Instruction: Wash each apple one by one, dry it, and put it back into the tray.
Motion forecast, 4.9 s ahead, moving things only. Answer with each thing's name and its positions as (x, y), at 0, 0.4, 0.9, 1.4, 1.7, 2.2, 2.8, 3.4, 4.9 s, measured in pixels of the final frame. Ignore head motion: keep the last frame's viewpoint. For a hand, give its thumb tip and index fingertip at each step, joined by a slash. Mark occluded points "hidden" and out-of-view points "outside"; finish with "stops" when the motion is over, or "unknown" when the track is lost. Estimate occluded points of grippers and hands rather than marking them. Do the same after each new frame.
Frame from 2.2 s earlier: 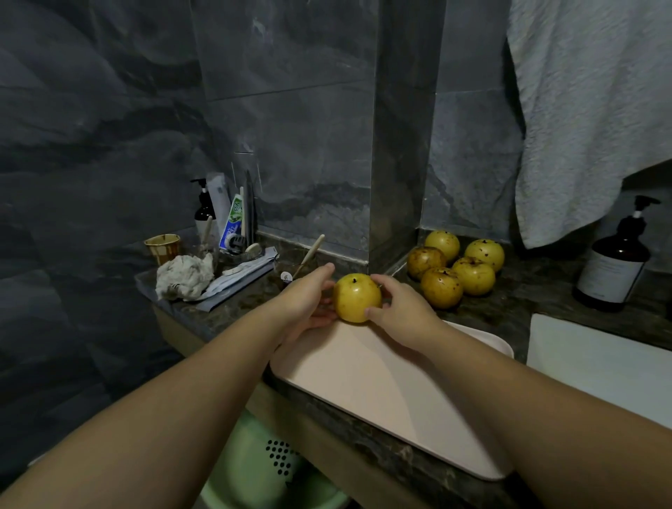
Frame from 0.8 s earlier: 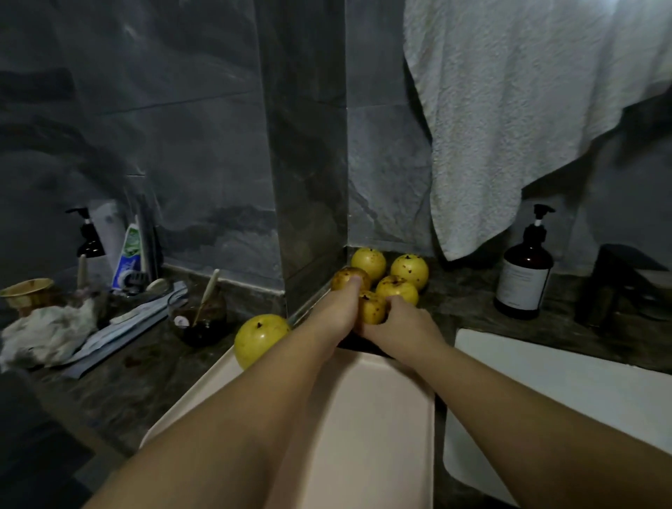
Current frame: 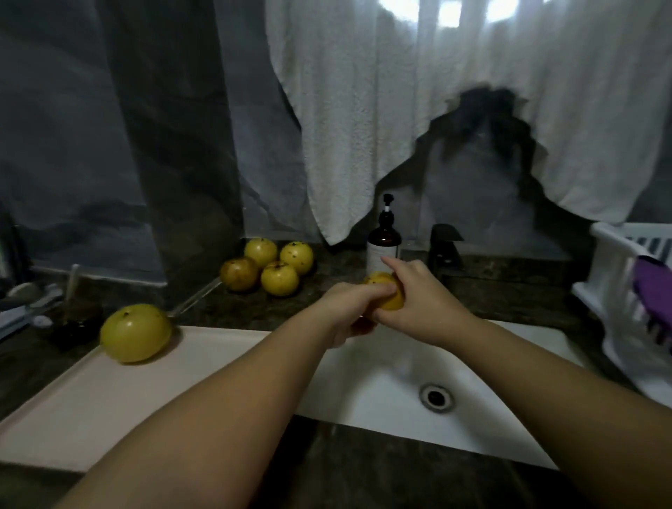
golden-orange spotted apple: (384, 293) (422, 311) (442, 312) (447, 320) (447, 327) (449, 327) (448, 330) (444, 326) (444, 320)
left hand: (395, 288)/(387, 295) (438, 301)/(415, 295) (451, 301)/(438, 302) (452, 305)/(444, 311) (438, 293)/(443, 314) (444, 294)/(444, 315) (445, 292)/(444, 314) (438, 290)/(446, 320) (426, 289)/(436, 308)
right hand: (369, 312)/(383, 252) (442, 252)/(442, 246) (445, 251)/(447, 236) (471, 272)/(465, 290) (445, 299)/(439, 321) (453, 299)/(443, 327) (452, 295)/(445, 315) (447, 296)/(441, 305) (452, 298)/(441, 322)

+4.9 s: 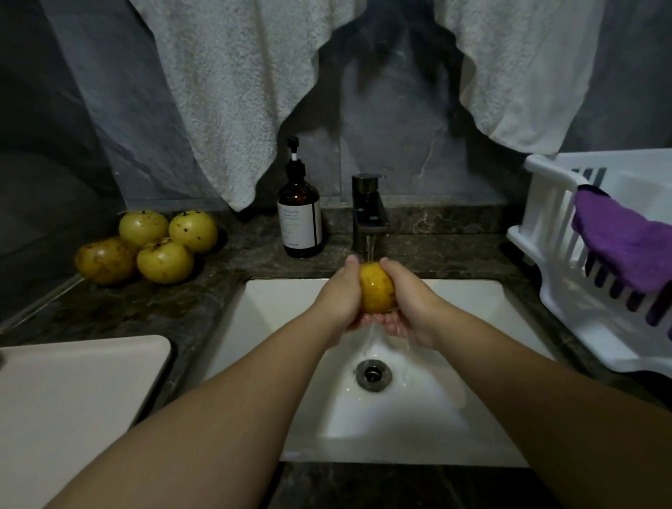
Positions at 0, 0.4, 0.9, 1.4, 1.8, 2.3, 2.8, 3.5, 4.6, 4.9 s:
left hand: (350, 253)/(366, 274) (366, 250)/(376, 290) (366, 253)/(366, 264) (364, 251)/(368, 278) (372, 253)/(364, 273) (355, 256)/(371, 281) (362, 271)/(372, 289) (372, 268)/(386, 289) (362, 256)/(369, 279) (368, 255)/(375, 276)
right hand: (381, 260)/(373, 289) (367, 266)/(370, 261) (378, 257)/(373, 268) (374, 254)/(366, 266) (379, 250)/(366, 272) (350, 271)/(366, 254) (360, 306)/(365, 258) (360, 300)/(376, 254) (371, 264)/(364, 267) (370, 257)/(362, 263)

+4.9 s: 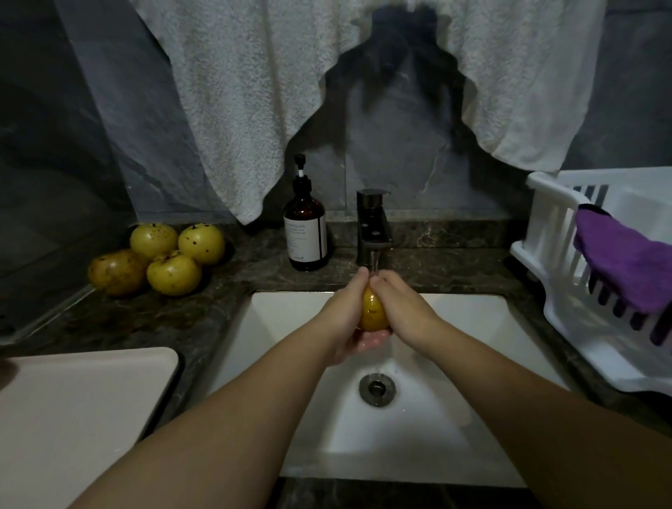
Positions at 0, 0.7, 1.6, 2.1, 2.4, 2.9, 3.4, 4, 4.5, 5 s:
golden-orange spotted apple: (373, 307) (375, 304) (375, 299) (373, 299) (375, 295) (377, 304) (374, 300) (370, 296) (382, 294) (376, 305)
left hand: (373, 269)/(380, 290) (372, 267)/(374, 286) (364, 271)/(371, 283) (363, 273)/(366, 282) (362, 265)/(367, 289) (366, 268)/(368, 279) (363, 262)/(370, 288) (354, 261)/(363, 283) (358, 267)/(363, 282) (367, 270)/(376, 298)
right hand: (374, 271)/(367, 277) (378, 263)/(371, 280) (370, 270)/(377, 272) (374, 271)/(375, 273) (377, 267)/(376, 280) (378, 268)/(373, 290) (375, 263)/(371, 276) (361, 275)/(362, 264) (398, 271)/(371, 301) (356, 301)/(364, 271)

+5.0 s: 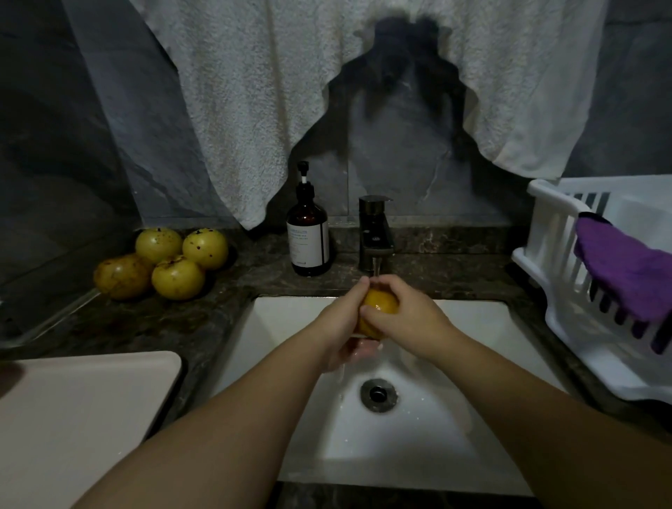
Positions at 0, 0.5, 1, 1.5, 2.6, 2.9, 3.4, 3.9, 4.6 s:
golden-orange spotted apple: (378, 311) (375, 308) (380, 304) (378, 302) (384, 315) (404, 301) (415, 298) (402, 310) (367, 314)
left hand: (369, 275)/(377, 304) (367, 283)/(371, 292) (383, 277)/(381, 280) (386, 283)/(374, 284) (392, 289)/(381, 302) (372, 281)/(370, 293) (359, 331)/(358, 324) (394, 365)/(388, 288) (369, 341)/(367, 285)
right hand: (358, 306)/(365, 277) (364, 324)/(372, 282) (382, 276)/(381, 280) (405, 257)/(399, 256) (366, 348)/(374, 279) (385, 325)/(406, 276) (395, 321)/(419, 277) (381, 332)/(399, 282) (421, 336)/(415, 330)

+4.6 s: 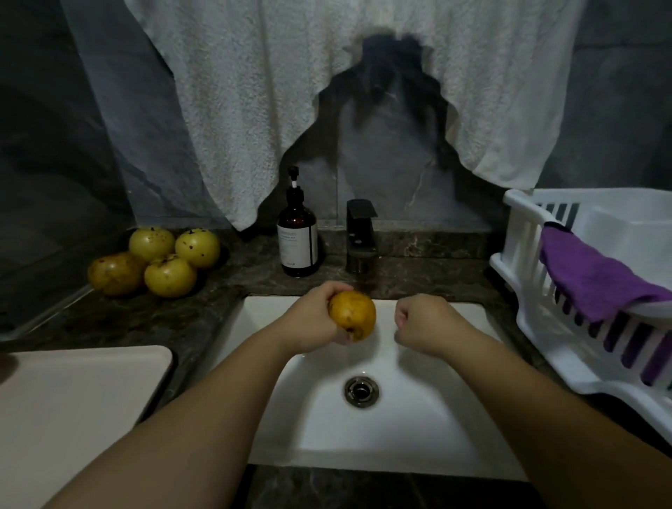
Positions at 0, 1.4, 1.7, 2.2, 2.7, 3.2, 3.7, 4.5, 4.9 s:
golden-orange spotted apple: (352, 315) (303, 269) (301, 269) (299, 266) (298, 276) (347, 309) (358, 310) stops
left hand: (353, 340)/(352, 287) (319, 287)/(284, 251) (319, 286)/(283, 251) (317, 283)/(278, 249) (327, 300)/(310, 253) (367, 338)/(356, 285) (384, 337)/(365, 290) (385, 338)/(369, 288) (383, 337)/(374, 289)
right hand: (402, 336)/(396, 331) (295, 174)/(285, 178) (297, 178)/(287, 181) (295, 170)/(282, 183) (308, 265)/(301, 248) (354, 289)/(355, 283) (365, 281)/(359, 279) (369, 278)/(361, 283) (361, 280)/(354, 269)

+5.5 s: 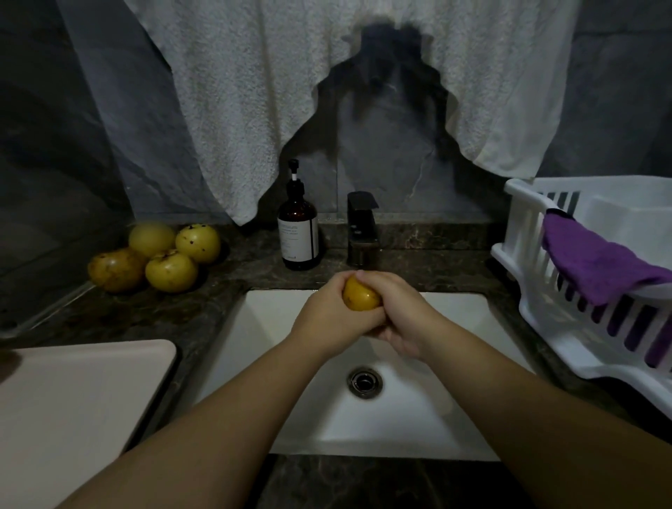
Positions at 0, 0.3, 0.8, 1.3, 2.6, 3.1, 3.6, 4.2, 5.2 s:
golden-orange spotted apple: (362, 294) (377, 299) (360, 290) (365, 307) (367, 305) (359, 301) (363, 297) (367, 307) (362, 316)
left hand: (392, 310)/(367, 270) (392, 314)/(371, 271) (390, 302)/(365, 261) (358, 262)/(361, 275) (379, 274)/(369, 282) (344, 264)/(362, 284) (376, 270)/(361, 279) (372, 273)/(370, 291) (359, 272)/(374, 295)
right hand: (354, 272)/(358, 275) (374, 264)/(360, 285) (364, 263)/(356, 275) (373, 267)/(360, 287) (377, 274)/(363, 274) (354, 278)/(345, 267) (378, 267)/(362, 267) (374, 271)/(359, 273) (361, 272)/(352, 274)

